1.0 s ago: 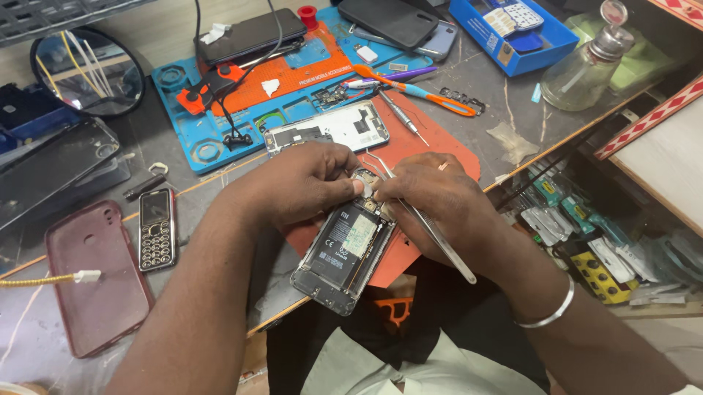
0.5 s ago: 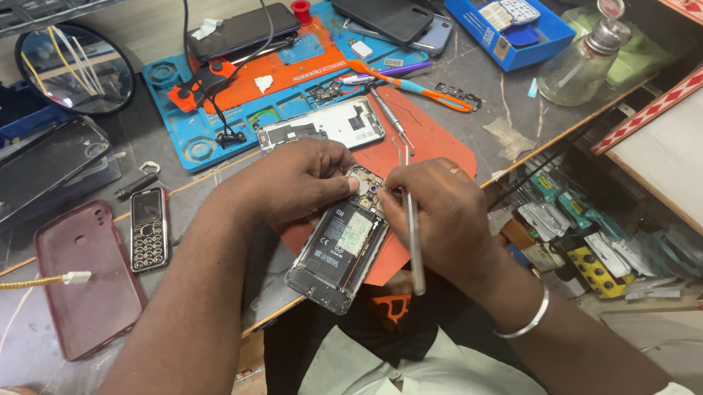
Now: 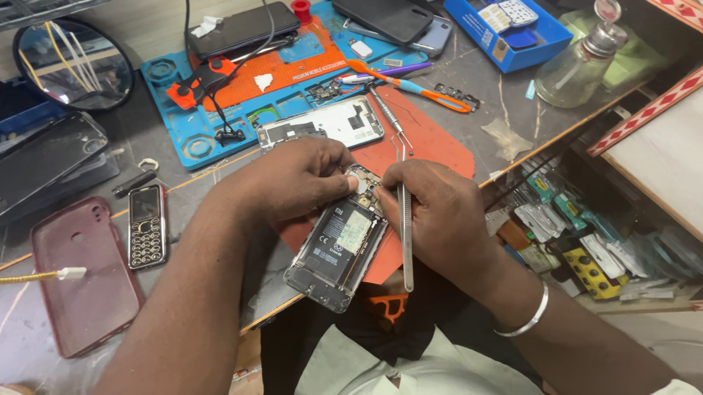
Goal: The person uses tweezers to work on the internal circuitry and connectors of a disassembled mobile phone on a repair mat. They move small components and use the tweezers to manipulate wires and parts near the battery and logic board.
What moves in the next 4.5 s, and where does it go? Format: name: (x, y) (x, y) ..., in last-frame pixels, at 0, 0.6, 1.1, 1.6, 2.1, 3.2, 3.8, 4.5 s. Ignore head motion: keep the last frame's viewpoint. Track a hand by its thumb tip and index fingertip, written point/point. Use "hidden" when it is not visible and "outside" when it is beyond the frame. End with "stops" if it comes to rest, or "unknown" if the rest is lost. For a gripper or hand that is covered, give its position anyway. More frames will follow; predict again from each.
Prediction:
metal tweezers: (405, 219) (395, 222) (404, 222) (419, 218) (466, 194) (445, 126) (420, 74) (407, 137)
opened smartphone with exposed battery and logic board: (338, 240) (339, 241) (338, 241) (341, 241) (339, 228) (336, 220) stops
tiny phone component: hidden hidden hidden hidden (417, 181) (345, 120) (361, 116) (369, 134)
left hand: (354, 185)/(352, 183) (355, 185)/(352, 182) (354, 186)/(353, 186) (358, 185)/(355, 184) (349, 175)/(343, 171) (339, 124)/(335, 131) (353, 125)/(346, 121) (363, 125)/(360, 147)
right hand: (379, 193)/(390, 184) (379, 201)/(382, 186) (383, 203)/(387, 187) (396, 201)/(403, 185) (427, 181)/(437, 157) (400, 114)/(387, 94) (404, 111)/(386, 110) (375, 145)/(374, 128)

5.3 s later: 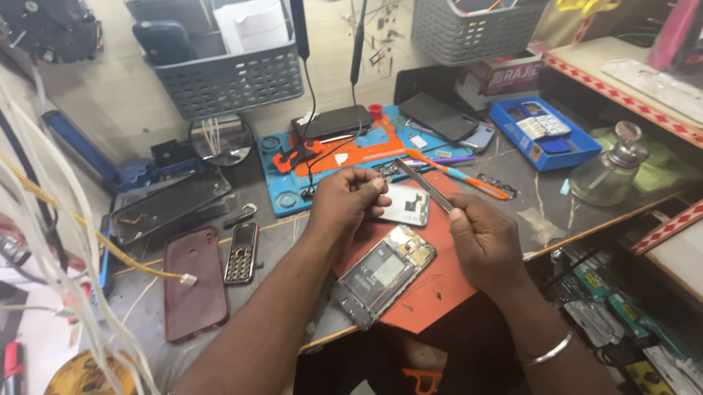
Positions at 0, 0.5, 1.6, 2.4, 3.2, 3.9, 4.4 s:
metal tweezers: (427, 188) (426, 192) (423, 189) (420, 196) (423, 196) (483, 196) (439, 207)
tiny phone component: hidden hidden (383, 178) (383, 181) (384, 178) (392, 188) (398, 196)
left hand: (380, 181)/(382, 182) (371, 174)/(373, 183) (376, 173)/(378, 183) (378, 176)/(379, 187) (379, 177)/(380, 183) (380, 176)/(382, 186) (394, 196)/(394, 201)
right hand: (454, 211)/(446, 200) (451, 218)/(459, 211) (450, 214)/(456, 208) (449, 219)/(455, 214) (450, 220)/(457, 214) (488, 208)/(501, 203) (410, 210)/(415, 189)

